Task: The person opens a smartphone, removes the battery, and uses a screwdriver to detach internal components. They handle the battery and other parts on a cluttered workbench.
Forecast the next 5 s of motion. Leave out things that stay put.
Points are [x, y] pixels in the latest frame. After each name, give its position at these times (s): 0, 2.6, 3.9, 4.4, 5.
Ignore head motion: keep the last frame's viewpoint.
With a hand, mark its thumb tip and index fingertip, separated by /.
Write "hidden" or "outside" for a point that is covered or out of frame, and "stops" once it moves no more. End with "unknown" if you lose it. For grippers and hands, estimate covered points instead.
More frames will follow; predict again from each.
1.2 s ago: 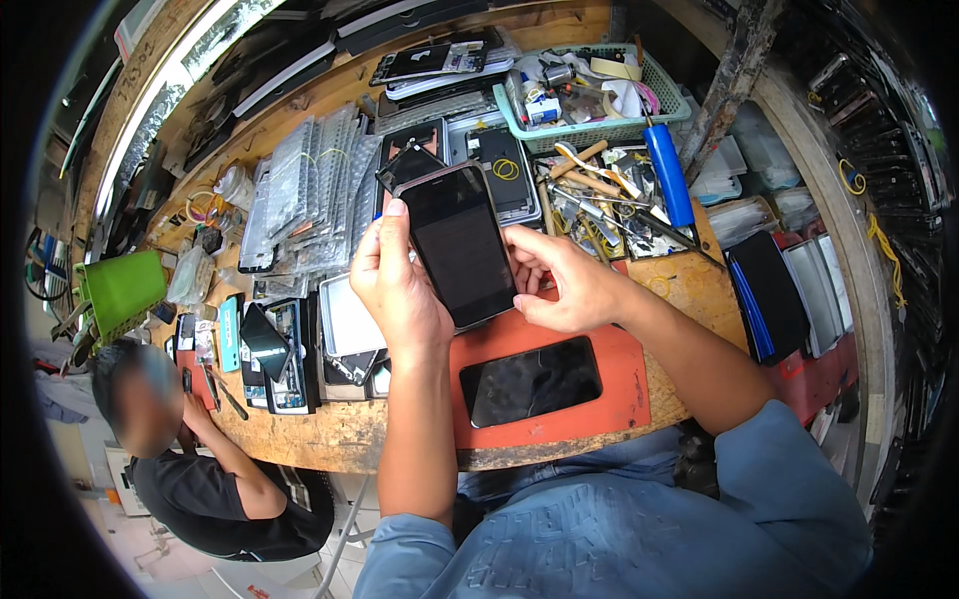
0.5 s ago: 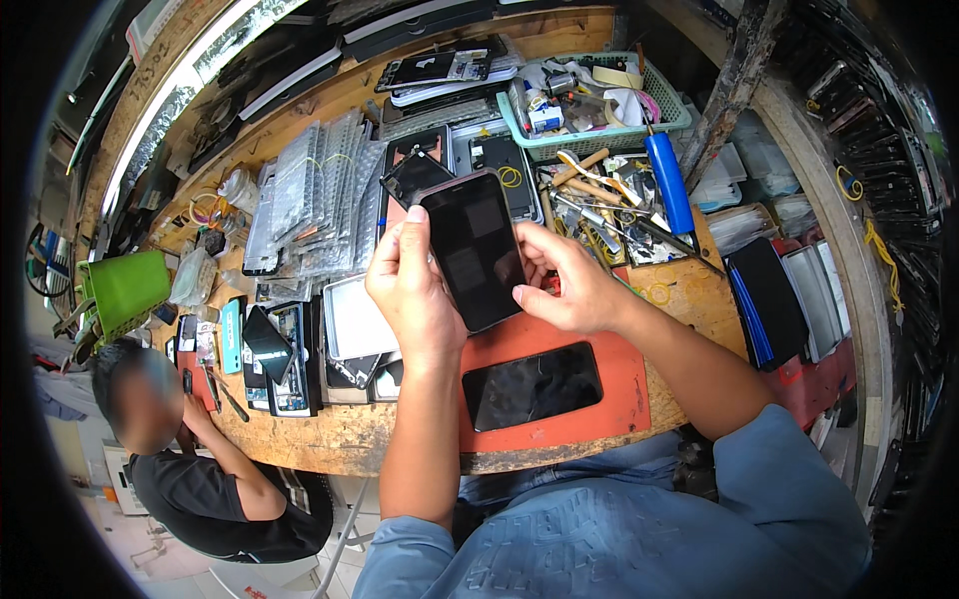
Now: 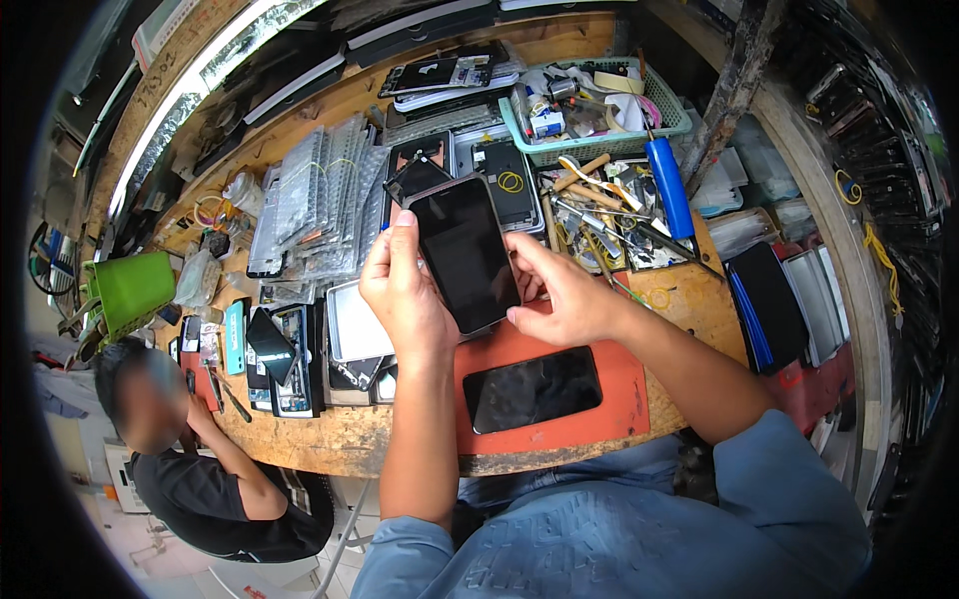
black-screen smartphone with pinkish rim: [465, 255] [567, 131] stops
dark gray iPhone with loose screen and white label: [532, 389] [532, 389] [531, 407] stops
left hand: [400, 213]/[421, 228] outside [508, 462]/[480, 391] [506, 462]/[471, 394] [505, 461]/[465, 391]
right hand: [508, 311]/[492, 251] [616, 348]/[617, 314] [612, 433]/[607, 390] [609, 450]/[598, 413] [608, 436]/[602, 398]

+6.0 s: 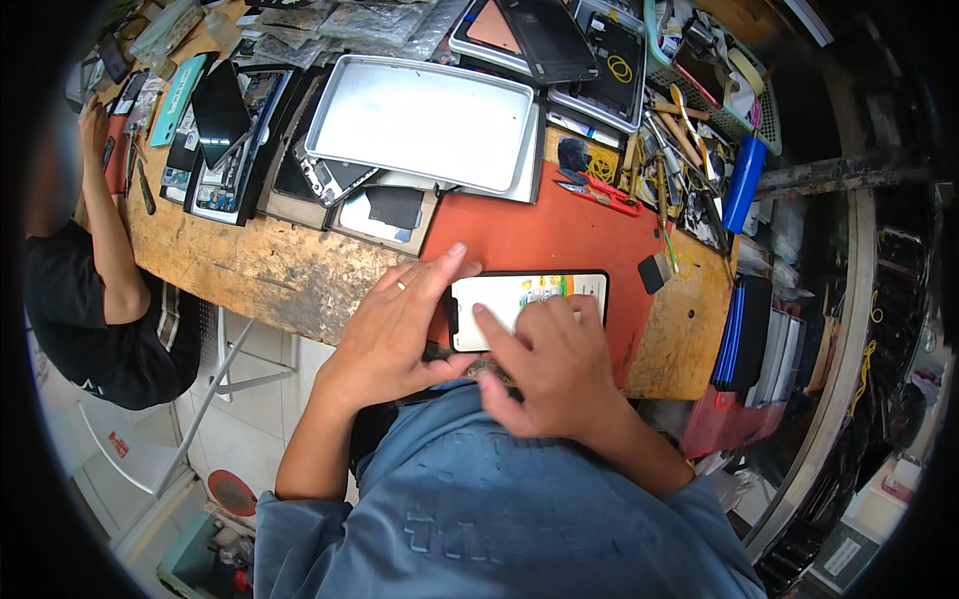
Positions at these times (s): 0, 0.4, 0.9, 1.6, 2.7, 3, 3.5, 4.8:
left hand: [464, 357]/[462, 240] [456, 355]/[450, 244] [447, 352]/[444, 244] [463, 294]/[456, 253] [425, 280]/[422, 239] [418, 263]/[410, 219] [414, 261]/[409, 230] [411, 260]/[401, 201]
right hand: [483, 376]/[472, 311] [575, 359]/[582, 294] [549, 404]/[553, 343] [615, 352]/[632, 357] [557, 366]/[573, 313] [640, 341]/[649, 302] [558, 377]/[573, 333] [564, 373]/[573, 343]

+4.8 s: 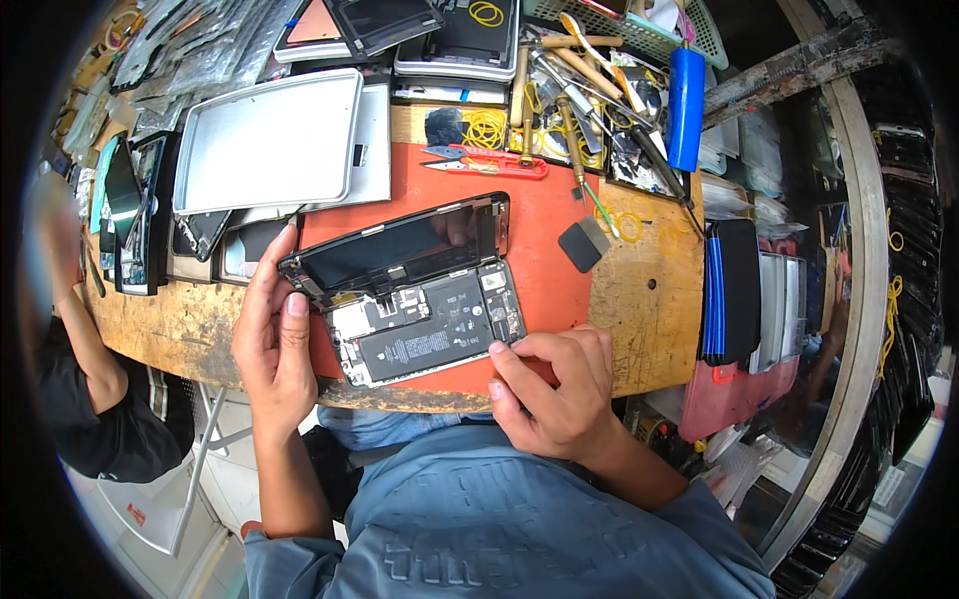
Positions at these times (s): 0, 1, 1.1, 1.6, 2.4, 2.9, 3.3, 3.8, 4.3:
left hand: [297, 294]/[279, 233] [298, 286]/[277, 226] [298, 286]/[276, 225] [300, 286]/[280, 225] [316, 291]/[302, 225] [314, 289]/[301, 229] [306, 289]/[295, 228] [302, 288]/[290, 231] [300, 292]/[285, 236]
right hand: [502, 385]/[500, 350] [477, 384]/[486, 313] [473, 383]/[484, 309] [496, 386]/[493, 335] [502, 379]/[498, 328] [504, 375]/[500, 329] [505, 385]/[505, 346] [495, 390]/[504, 343] [485, 379]/[495, 347]

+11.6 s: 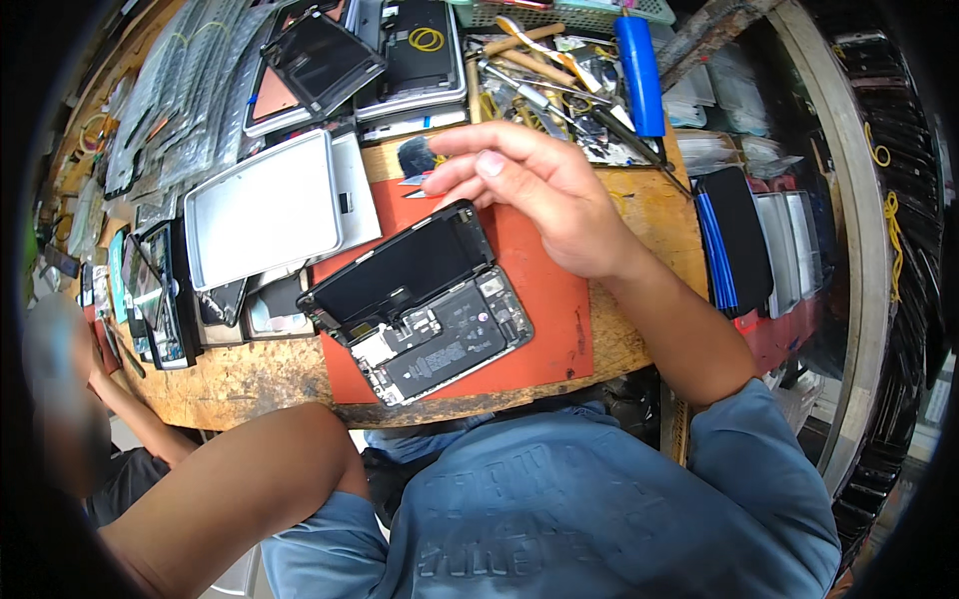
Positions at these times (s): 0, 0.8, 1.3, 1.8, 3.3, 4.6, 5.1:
right hand: [481, 153]/[431, 146] [475, 155]/[430, 143] [480, 185]/[431, 186] [478, 361]/[426, 297] unknown

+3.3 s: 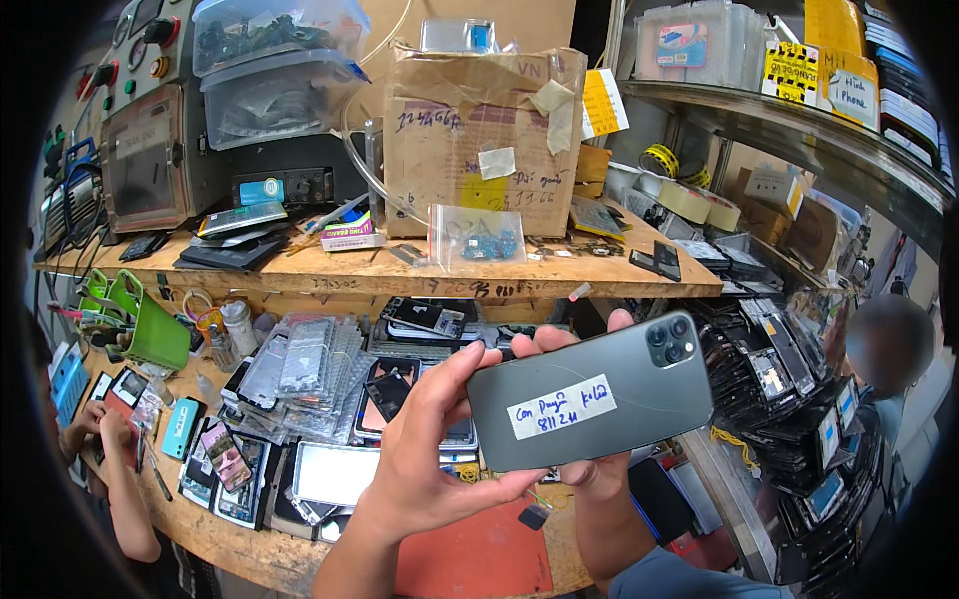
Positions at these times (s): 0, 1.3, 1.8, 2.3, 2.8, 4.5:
dark gray iPhone with loose screen and white label: [589, 394] [565, 379] [420, 405] [357, 396] [357, 415] [340, 423]
left hand: [533, 477]/[473, 345] [528, 483]/[466, 338] [305, 394]/[379, 303] [243, 372]/[312, 292] [241, 388]/[318, 307] [218, 397]/[293, 313]
right hand: [581, 502]/[611, 312] [529, 482]/[538, 351] [425, 475]/[446, 394] [434, 492]/[437, 419] [486, 466]/[464, 405] [400, 507]/[425, 421]

